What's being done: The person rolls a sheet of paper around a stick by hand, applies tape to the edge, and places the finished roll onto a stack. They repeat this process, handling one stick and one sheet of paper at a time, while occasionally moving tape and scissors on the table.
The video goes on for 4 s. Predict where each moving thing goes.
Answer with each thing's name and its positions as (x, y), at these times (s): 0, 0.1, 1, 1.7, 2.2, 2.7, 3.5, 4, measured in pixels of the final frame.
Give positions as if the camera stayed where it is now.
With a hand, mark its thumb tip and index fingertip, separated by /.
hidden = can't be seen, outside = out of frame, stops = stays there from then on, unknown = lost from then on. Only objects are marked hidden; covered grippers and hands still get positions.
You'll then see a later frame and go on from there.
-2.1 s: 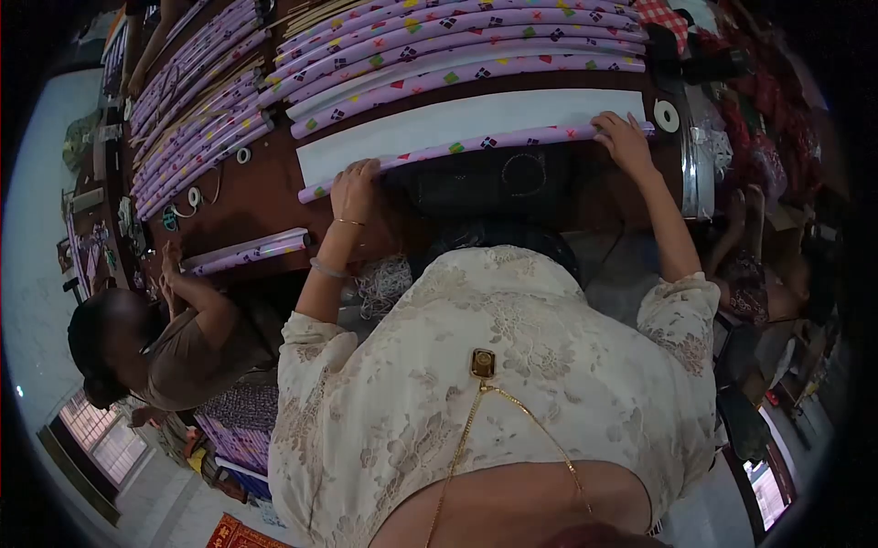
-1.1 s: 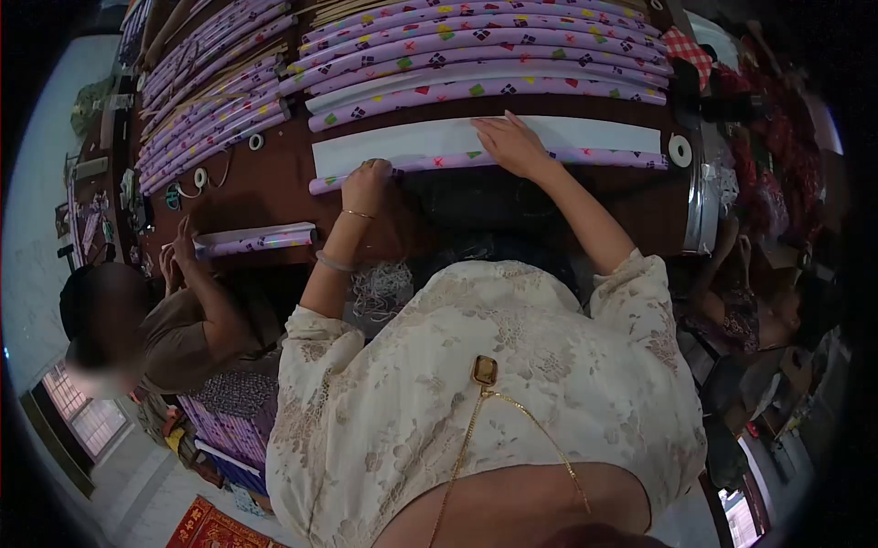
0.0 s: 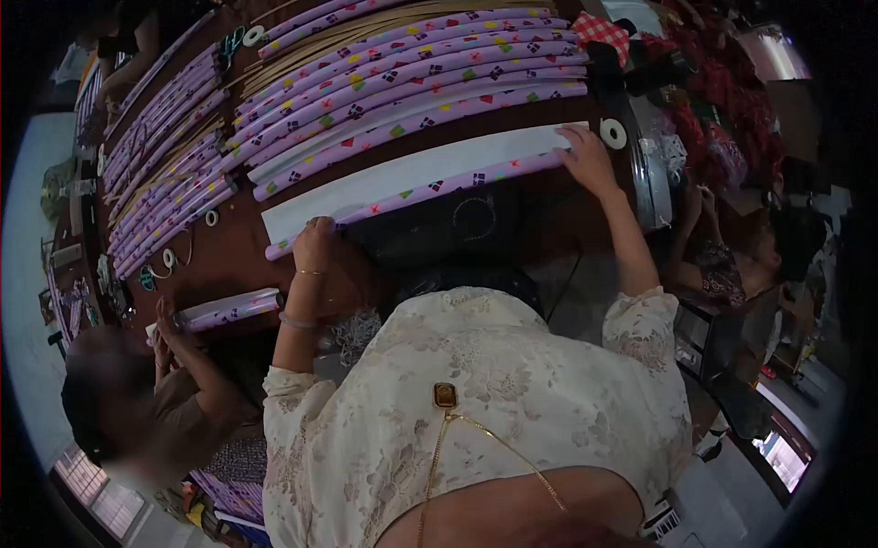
purple patterned wrapping paper roll: (428, 181) (431, 180) (440, 175) (413, 189) (402, 193) (407, 197) (414, 198) (411, 191)
left hand: (328, 228)/(328, 223) (327, 230)/(328, 225) (327, 230)/(330, 213) (333, 235)/(330, 212) (257, 234)/(254, 232) (275, 233)/(261, 235) (282, 237)/(266, 235) (282, 235)/(266, 234)
right hand: (560, 150)/(561, 132) (541, 166)/(540, 145) (527, 182)/(526, 155) (505, 142)/(502, 129) (291, 213)/(292, 206) (270, 226)/(274, 217) stops

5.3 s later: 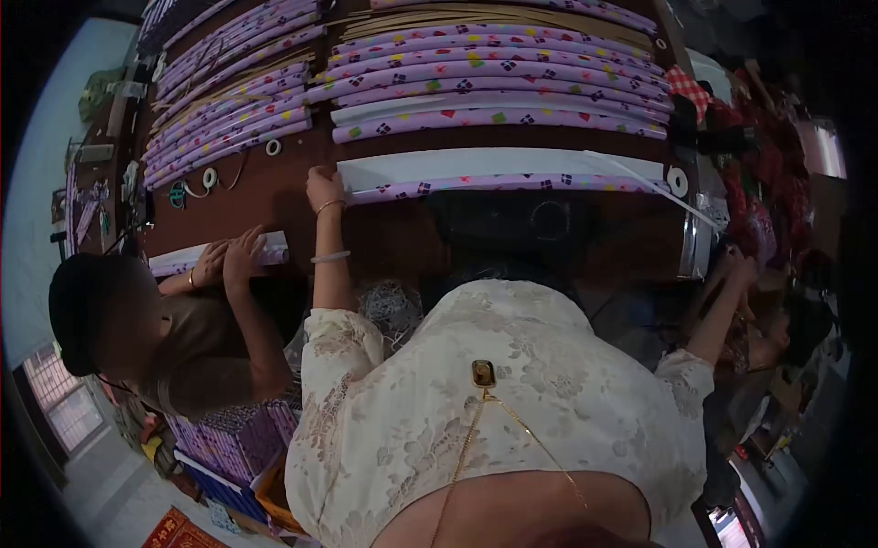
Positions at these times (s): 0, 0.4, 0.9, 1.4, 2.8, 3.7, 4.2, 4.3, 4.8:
purple patterned wrapping paper roll: (505, 175) (507, 170) (513, 170) (526, 175) (509, 175) stops
white tape backing strip: (656, 188) (668, 208) (681, 204) (725, 236) hidden hidden hidden hidden hidden
thin flat brown stick: hidden hidden hidden hidden hidden outside (564, 32) (585, 69) (520, 186)
left hand: (339, 176)/(329, 171) (405, 173)/(408, 165) (401, 178)/(405, 168) (400, 179)/(406, 171) (406, 162)/(409, 156) (420, 131)/(421, 119) (504, 65)/(510, 45) (502, 106)/(509, 90) (343, 197)/(343, 201)
right hand: (730, 236)/(733, 234) (603, 162)/(611, 145) (718, 195)/(719, 194) (761, 237)/(763, 240) (580, 36)/(580, 32) outside (653, 36)/(653, 31) (704, 91)/(704, 84) (674, 189)/(675, 194)

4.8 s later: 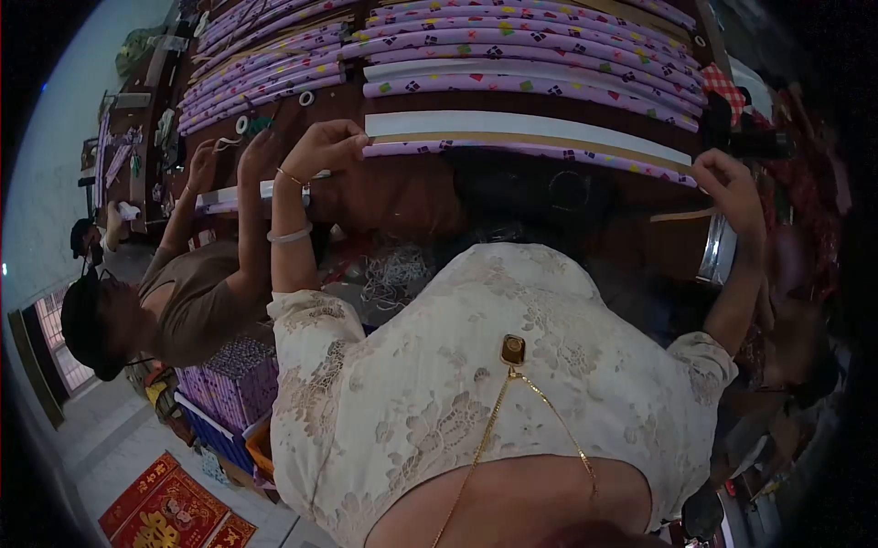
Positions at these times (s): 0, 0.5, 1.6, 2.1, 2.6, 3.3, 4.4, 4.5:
thin flat brown stick: (535, 138) (536, 141) (555, 125) (538, 122) (535, 118) (536, 120) (554, 121) (553, 122)
left hand: (362, 139)/(363, 144) (355, 138)/(354, 134) (363, 122)/(357, 119) (359, 123)/(351, 125) (363, 122)/(350, 124) stops
right hand: (698, 164)/(698, 170) (709, 182)/(710, 183) (701, 166)/(703, 165) (706, 168)/(708, 165) (709, 168)/(711, 167) stops

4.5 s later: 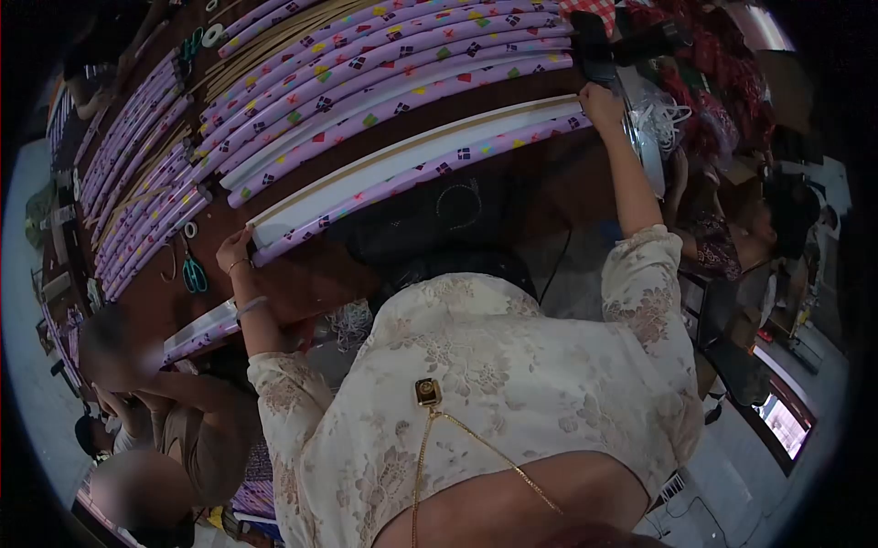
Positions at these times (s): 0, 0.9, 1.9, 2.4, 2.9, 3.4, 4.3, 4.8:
left hand: (250, 225)/(242, 232) (250, 225)/(242, 232) (250, 225)/(242, 231) (249, 226)/(234, 230) (293, 229)/(287, 216) (291, 228)/(289, 216) (298, 234)/(297, 220) (302, 235)/(301, 212)
right hand: (585, 94)/(583, 97) (582, 95)/(582, 90) (516, 114)/(513, 111) (574, 95)/(576, 92) (528, 141)/(522, 117) (526, 142)/(528, 124) (527, 149)/(524, 127) (494, 158)/(493, 145)

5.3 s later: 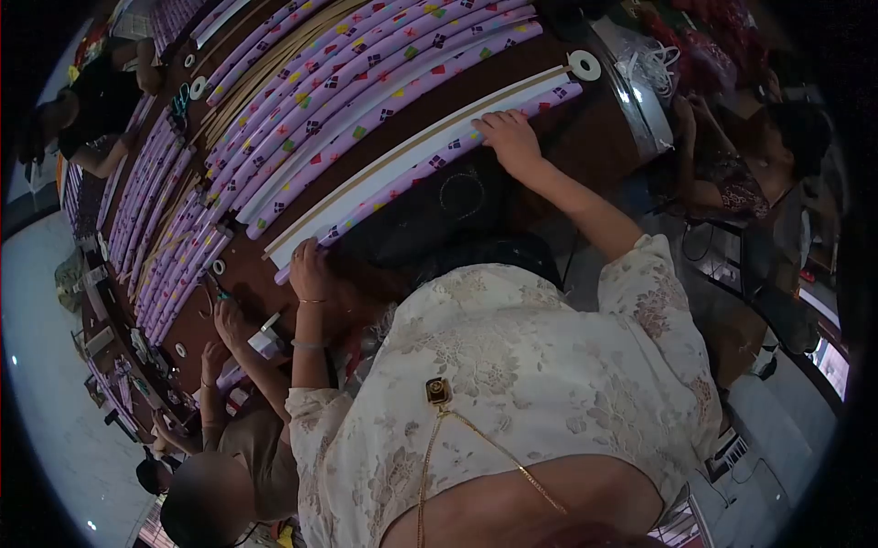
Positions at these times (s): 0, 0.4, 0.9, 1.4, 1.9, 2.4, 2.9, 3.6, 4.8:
left hand: (324, 251)/(315, 238) (320, 247)/(309, 230) (317, 248)/(309, 237) (322, 250)/(311, 239) (296, 259)/(286, 272) (292, 259)/(279, 278) (293, 264)/(268, 279) (306, 244)/(302, 237) (311, 250)/(303, 236)
right hand: (486, 140)/(479, 128) (489, 137)/(481, 121) (520, 119)/(514, 104) (522, 118)/(517, 105) (523, 121)/(519, 109) (516, 122)/(514, 101) (518, 128)/(508, 107) (520, 126)/(509, 108) (513, 123)/(506, 107)

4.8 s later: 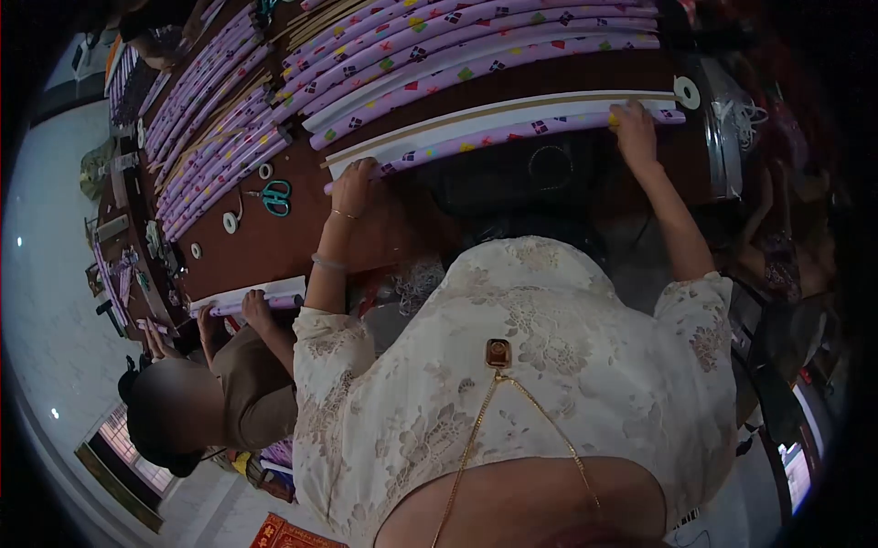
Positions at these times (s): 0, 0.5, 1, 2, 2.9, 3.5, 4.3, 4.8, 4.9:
purple patterned wrapping paper roll: (499, 129) (496, 132) (516, 127) (520, 123) (428, 105) (412, 120) (403, 153) (408, 169) (406, 174)
thin flat brown stick: (497, 108) (497, 108) (497, 108) (511, 116) (390, 54) (362, 58) (371, 114) (381, 130) (378, 140)
left hand: (377, 179)/(373, 162) (378, 179)/(373, 164) (380, 177)/(376, 161) (470, 129)/(489, 137) (284, 132)/(295, 117) (273, 149)/(282, 135) (279, 157)/(285, 139) (282, 162)/(289, 144) (277, 166)/(286, 147)
right hand: (615, 123)/(613, 106) (615, 127)/(613, 106) (670, 115)/(674, 110) (706, 116)/(700, 121) (644, 133)/(624, 119) (665, 148)/(620, 123) (599, 197)/(574, 204) (599, 228)/(579, 232) (599, 219)/(578, 228)

